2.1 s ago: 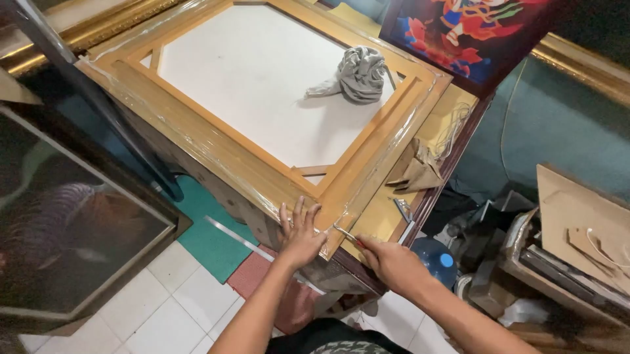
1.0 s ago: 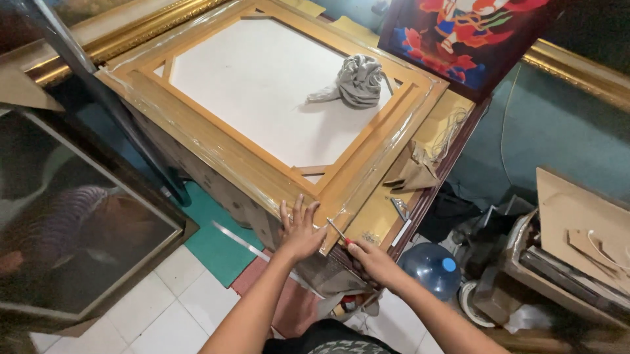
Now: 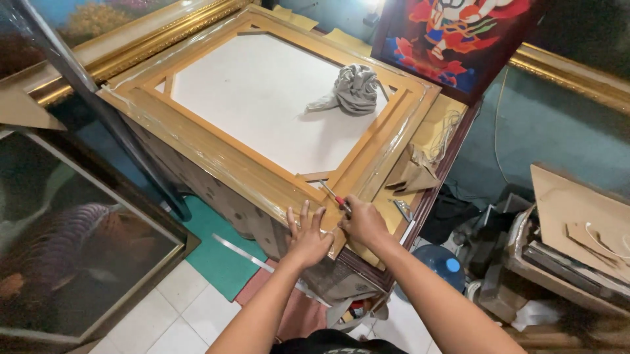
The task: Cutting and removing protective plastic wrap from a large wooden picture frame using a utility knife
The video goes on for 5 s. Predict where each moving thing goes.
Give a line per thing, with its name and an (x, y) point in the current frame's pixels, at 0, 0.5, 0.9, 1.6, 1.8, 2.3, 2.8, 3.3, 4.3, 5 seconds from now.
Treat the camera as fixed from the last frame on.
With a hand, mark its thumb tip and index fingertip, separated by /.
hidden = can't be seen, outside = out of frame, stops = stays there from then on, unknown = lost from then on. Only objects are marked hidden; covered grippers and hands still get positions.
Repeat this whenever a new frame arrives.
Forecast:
red-handled screwdriver: (338, 199) (334, 198) (339, 201) (370, 184) (384, 213) (391, 226) (380, 217) (382, 212) (379, 215) (380, 220)
large plastic-wrapped wooden picture frame: (274, 106) (274, 106) (274, 106) (274, 106) (274, 106) (266, 103) (281, 107) (286, 106) stops
left hand: (332, 236)/(325, 212) (332, 237)/(325, 212) (332, 236)/(325, 212) (331, 236)/(324, 211) (329, 238)/(324, 212) (341, 238)/(335, 236) (345, 218)/(328, 201) (348, 217)/(317, 201) stops
right hand: (341, 223)/(342, 208) (336, 227)/(336, 213) (340, 226)/(341, 214) (360, 210)/(364, 197) (373, 232)/(380, 222) (381, 234)/(387, 232) (385, 218)/(380, 216) (385, 215)/(380, 213) (381, 221)/(377, 217) (378, 222)/(377, 227)

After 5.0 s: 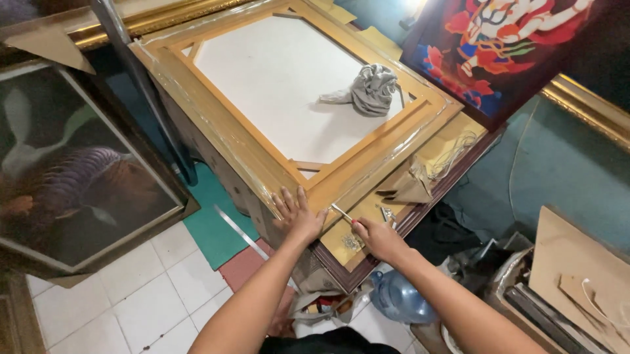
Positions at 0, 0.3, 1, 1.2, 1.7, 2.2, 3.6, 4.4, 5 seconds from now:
red-handled screwdriver: (353, 222) (346, 217) (353, 214) (350, 217) (354, 224) (321, 196) (315, 197) (324, 180) (327, 182)
right hand: (350, 223)/(351, 229) (347, 219)/(349, 232) (355, 220)/(363, 224) (353, 221)/(358, 236) (353, 218)/(357, 230) (331, 208)/(328, 201) (330, 206)/(324, 198) (328, 205)/(330, 202) (330, 203)/(330, 187)

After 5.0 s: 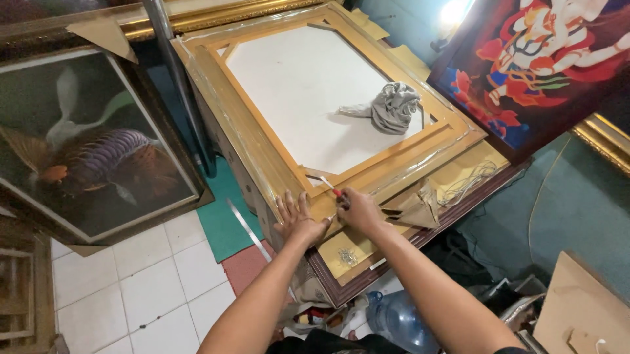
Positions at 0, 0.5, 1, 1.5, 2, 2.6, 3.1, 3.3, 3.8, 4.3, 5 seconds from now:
red-handled screwdriver: (336, 192) (324, 200) (339, 188) (349, 189) (322, 217) (331, 192) (345, 189) (335, 192) (335, 186) (333, 186) (349, 151)
right hand: (336, 213)/(338, 198) (332, 215)/(332, 204) (334, 216)/(336, 210) (340, 211)/(344, 207) (336, 216)/(329, 209) (331, 217)/(334, 204) (338, 212)/(342, 205) (339, 212)/(340, 203) (333, 214)/(339, 205) (332, 216)/(338, 206) (339, 179)/(347, 176)

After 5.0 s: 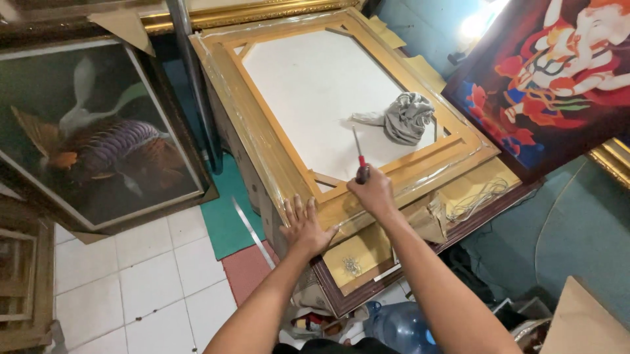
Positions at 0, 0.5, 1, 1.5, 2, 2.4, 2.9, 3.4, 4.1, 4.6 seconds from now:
red-handled screwdriver: (360, 159) (367, 235) (378, 243) (385, 245) (401, 224) (403, 217) (398, 215) (414, 196) (390, 153) (376, 150)
large plastic-wrapped wooden picture frame: (332, 106) (332, 106) (332, 106) (332, 106) (339, 107) stops
bundle of cardboard corner protectors: (426, 220) (426, 220) (426, 220) (426, 220) (426, 220) (426, 220) (426, 220) (417, 226) (395, 175) (349, 141)
left hand: (335, 229)/(312, 201) (334, 230)/(312, 201) (335, 229)/(313, 201) (333, 232)/(314, 204) (369, 234)/(366, 215) (373, 239)/(367, 215) (374, 242)/(368, 214) (376, 245)/(368, 211) stops
right hand: (349, 186)/(357, 184) (360, 260)/(361, 254) (356, 268)/(368, 262) (371, 253)/(382, 249) (406, 227)/(401, 222) (408, 220)/(403, 216) (406, 222)/(401, 219) (415, 218)/(415, 205) (398, 175)/(397, 161) (373, 159)/(372, 152)

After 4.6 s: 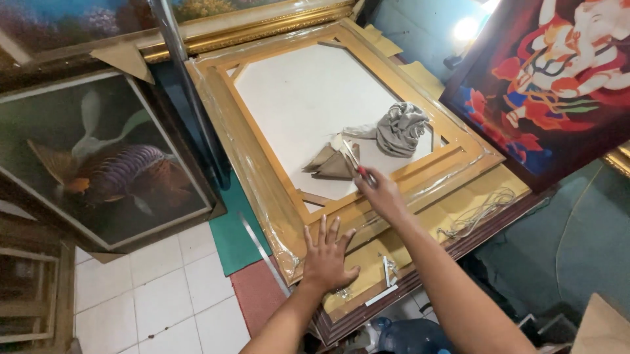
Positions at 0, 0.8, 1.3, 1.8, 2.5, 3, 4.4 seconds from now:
red-handled screwdriver: (359, 168) (383, 239) (381, 243) (382, 238) (383, 247) (385, 210) (353, 204)
right hand: (356, 179)/(357, 170) (392, 252)/(385, 237) (380, 253)/(376, 239) (388, 251)/(381, 234) (386, 243)/(386, 256) (377, 230)/(380, 222) (359, 231)/(360, 215)

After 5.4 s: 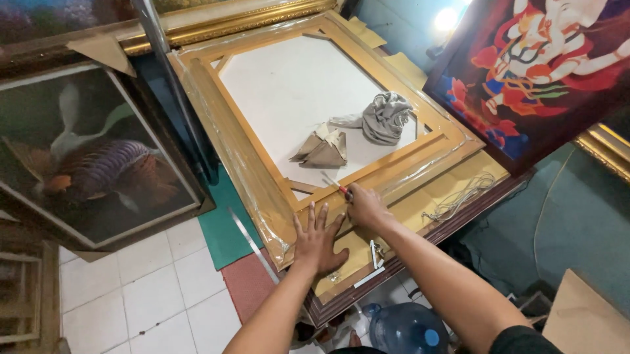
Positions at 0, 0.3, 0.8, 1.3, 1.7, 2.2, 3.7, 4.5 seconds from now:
red-handled screwdriver: (341, 189) (341, 192) (341, 190) (342, 187) (356, 165) (350, 243) (396, 208) (393, 207)
large plastic-wrapped wooden picture frame: (313, 113) (313, 113) (313, 113) (313, 113) (313, 113) (300, 114) (332, 109) (332, 109)
left hand: (347, 254)/(341, 218) (347, 255)/(342, 217) (345, 252)/(340, 216) (351, 249)/(342, 212) (342, 247)/(337, 207) (310, 227)/(310, 205) (351, 206)/(334, 185) (353, 208)/(335, 186)
right hand: (349, 209)/(349, 200) (345, 210)/(344, 203) (345, 216)/(345, 199) (345, 211)/(346, 202) (348, 195)/(353, 187) (337, 271)/(342, 262) (403, 215)/(394, 206) (397, 215)/(391, 204)

